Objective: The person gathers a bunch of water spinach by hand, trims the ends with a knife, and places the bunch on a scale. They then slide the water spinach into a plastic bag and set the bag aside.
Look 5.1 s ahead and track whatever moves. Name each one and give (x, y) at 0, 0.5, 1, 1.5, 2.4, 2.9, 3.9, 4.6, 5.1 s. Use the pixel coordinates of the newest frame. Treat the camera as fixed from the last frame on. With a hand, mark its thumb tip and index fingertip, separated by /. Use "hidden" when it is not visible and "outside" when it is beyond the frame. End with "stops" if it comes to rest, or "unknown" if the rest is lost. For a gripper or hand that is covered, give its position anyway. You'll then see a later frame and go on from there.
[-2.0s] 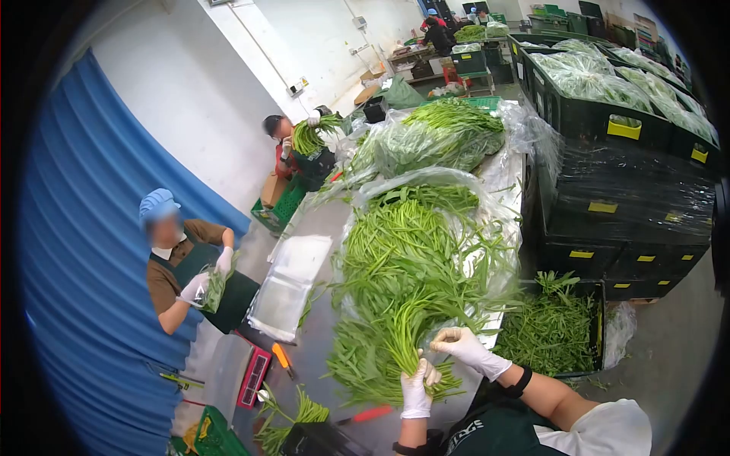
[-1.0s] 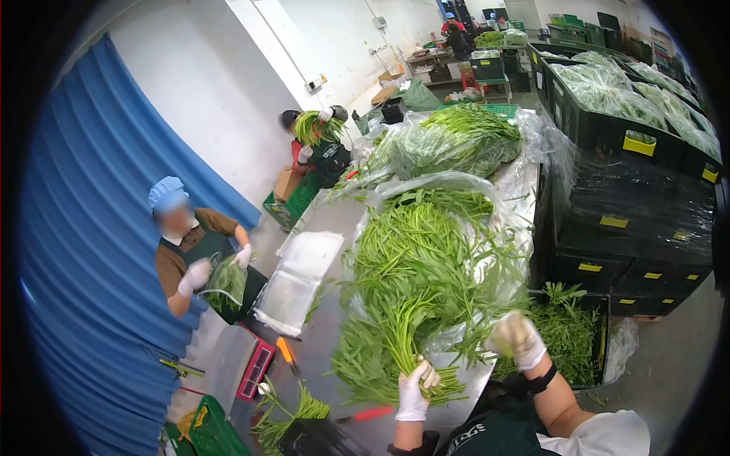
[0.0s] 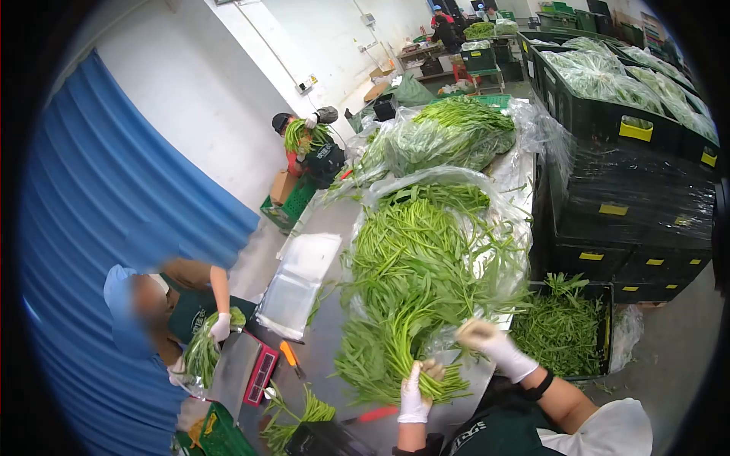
left hand: (415, 362)/(423, 362) (416, 373)/(419, 377) (405, 372)/(412, 376) (404, 373)/(415, 378) (416, 368)/(426, 373) (433, 373)/(430, 374) (439, 371)/(433, 373) (405, 373)/(413, 377) (423, 376)/(427, 377)
right hand: (468, 335)/(467, 337) (427, 346)/(421, 333) (430, 355)/(426, 346) (428, 342)/(427, 333) (438, 379)/(430, 377) (426, 370)/(434, 361) (435, 363)/(435, 360) (486, 334)/(485, 331) (437, 352)/(436, 337)

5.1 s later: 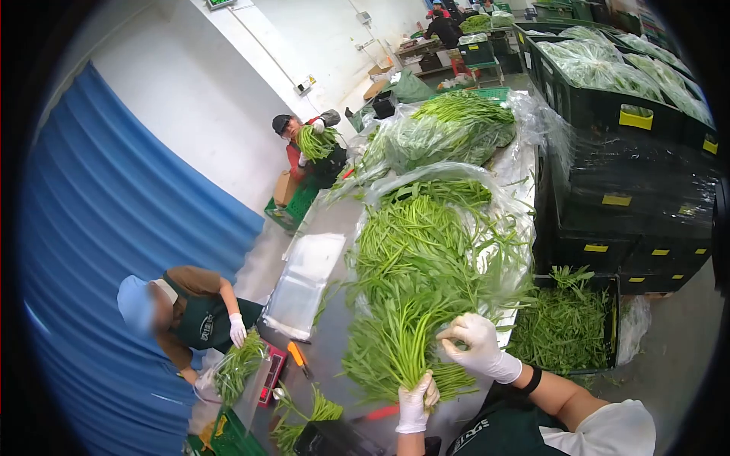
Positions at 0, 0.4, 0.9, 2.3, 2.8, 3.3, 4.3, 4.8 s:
bunch of water spinach: (408, 345) (410, 345) (418, 342) (416, 339) (419, 335) (418, 332) (433, 346) (434, 360)
left hand: (426, 374)/(430, 375) (435, 374)/(431, 376) (438, 373)/(436, 374) (431, 370)/(420, 366) (432, 377)/(419, 364) (433, 370)/(417, 364) (450, 391)/(443, 385) (455, 405)/(450, 395)
right hand: (439, 350)/(438, 335) (433, 360)/(433, 354) (490, 281)/(489, 276) (441, 357)/(439, 351) (439, 361)/(443, 354) (435, 362)/(438, 359) (423, 375)/(413, 380) (443, 320)/(416, 328)

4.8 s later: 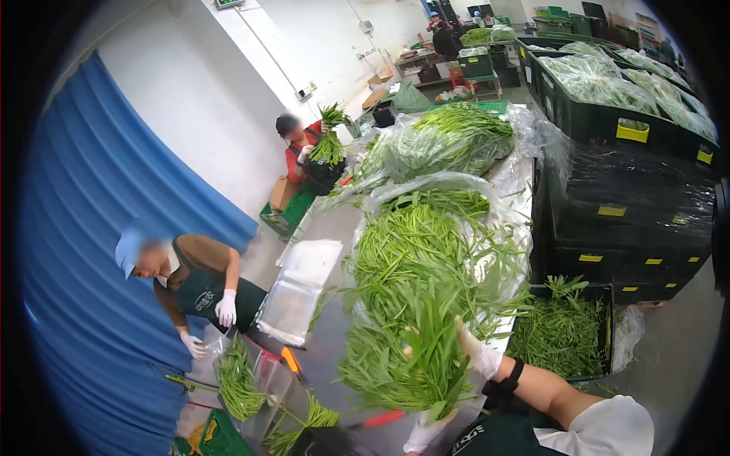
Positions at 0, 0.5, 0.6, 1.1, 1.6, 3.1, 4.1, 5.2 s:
bunch of water spinach: (436, 365) (433, 370) (434, 370) (437, 369) (390, 355) (353, 359) (286, 420) (360, 417)
left hand: (456, 410)/(451, 400) (449, 419)/(441, 411) (449, 416)/(442, 407) (417, 412)/(411, 410) (370, 398)/(371, 397) (383, 365)/(392, 366) (308, 428)/(314, 424) (395, 424)/(397, 431)
right hand: (448, 324)/(418, 333) (458, 299)/(427, 310) (462, 294)/(423, 305) (484, 279)/(434, 293) (480, 322)/(468, 329) (475, 355)/(470, 330) (436, 382)/(425, 355) (455, 377)/(445, 368)

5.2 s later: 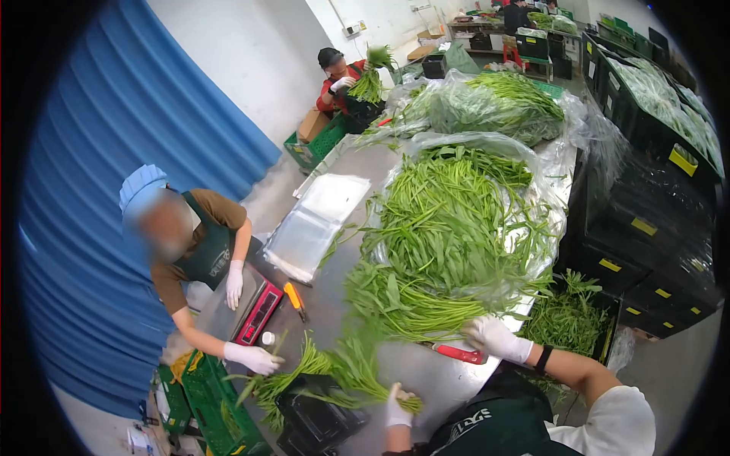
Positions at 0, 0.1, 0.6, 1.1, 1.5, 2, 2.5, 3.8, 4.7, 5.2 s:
bunch of water spinach: (416, 313) (416, 313) (416, 313) (413, 305) (408, 302) (397, 316) (324, 293) (431, 320) (440, 320) (448, 316)
left hand: (394, 384)/(395, 392) (401, 392)/(401, 397) (413, 403)/(392, 394) (428, 332)/(432, 325) (421, 317)/(434, 312) (419, 326)/(424, 324) (352, 332)/(353, 308) (465, 357)/(466, 349) (466, 353)/(470, 357) (475, 354)/(475, 359)
right hand: (469, 346)/(461, 334) (458, 338)/(451, 322) (441, 324)/(438, 312) (438, 302)/(435, 299) (438, 310)/(433, 302) (443, 317)/(430, 306) (443, 317)/(436, 294) (460, 345)/(460, 344) (475, 336)/(477, 335) (473, 334)/(478, 321)

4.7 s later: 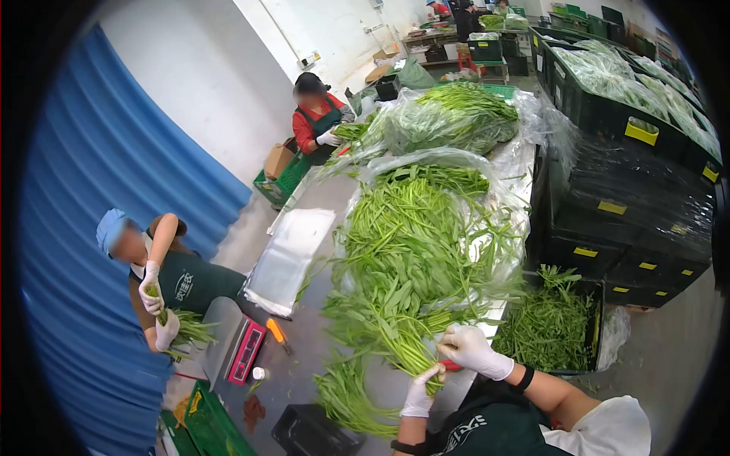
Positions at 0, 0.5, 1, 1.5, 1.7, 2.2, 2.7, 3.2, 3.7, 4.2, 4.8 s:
bunch of water spinach: (399, 339) (402, 334) (392, 336) (392, 337) (392, 340) (396, 335) (396, 335) (392, 335) (399, 338) (391, 329) (385, 334)
left hand: (437, 365)/(442, 368) (444, 366)/(445, 370) (426, 363)/(429, 368) (428, 369)/(431, 377) (425, 373)/(432, 370) (446, 371)/(446, 368) (442, 370)/(443, 370) (426, 366)/(434, 361) (443, 371)/(443, 368) (441, 366)/(445, 365) (427, 367)/(428, 361)
right hand: (442, 348)/(445, 347) (436, 347)/(440, 334) (435, 358)/(447, 354) (429, 343)/(417, 336) (429, 350)/(421, 346) (423, 338)/(431, 334) (420, 334)/(423, 331) (467, 343)/(464, 350) (419, 353)/(433, 349) (409, 342)/(420, 334) (441, 364)/(439, 360)

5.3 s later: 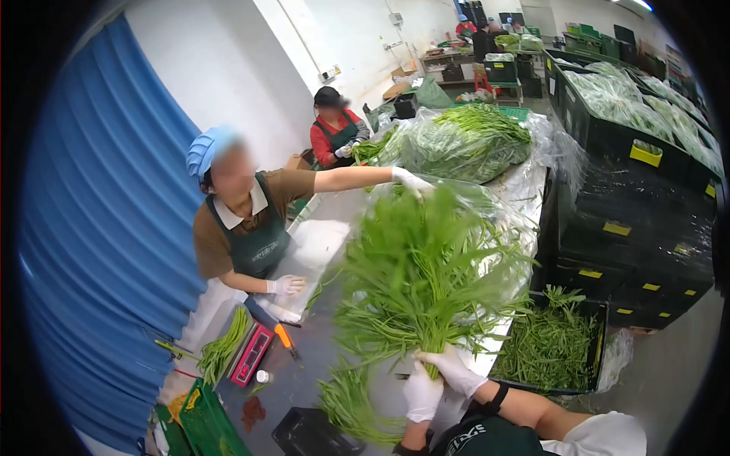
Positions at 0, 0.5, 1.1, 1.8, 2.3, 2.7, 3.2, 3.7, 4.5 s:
bunch of water spinach: (430, 302) (407, 320) (398, 325) (412, 344) (413, 340) (414, 340) (406, 341) stops
left hand: (441, 373)/(422, 356) (446, 375)/(441, 355) (443, 362)/(438, 351) (458, 377)/(453, 366) (455, 375)/(451, 364) (444, 369)/(449, 363) (443, 374)/(444, 377) (440, 374)/(442, 365) (443, 377)/(442, 371)
right hand: (420, 361)/(422, 346) (426, 358)/(428, 340) (433, 375)/(425, 357) (439, 361)/(445, 353) (442, 365)/(440, 353) (506, 334)/(505, 327) (442, 366)/(445, 358) (454, 354)/(456, 351) (475, 339)/(479, 348)

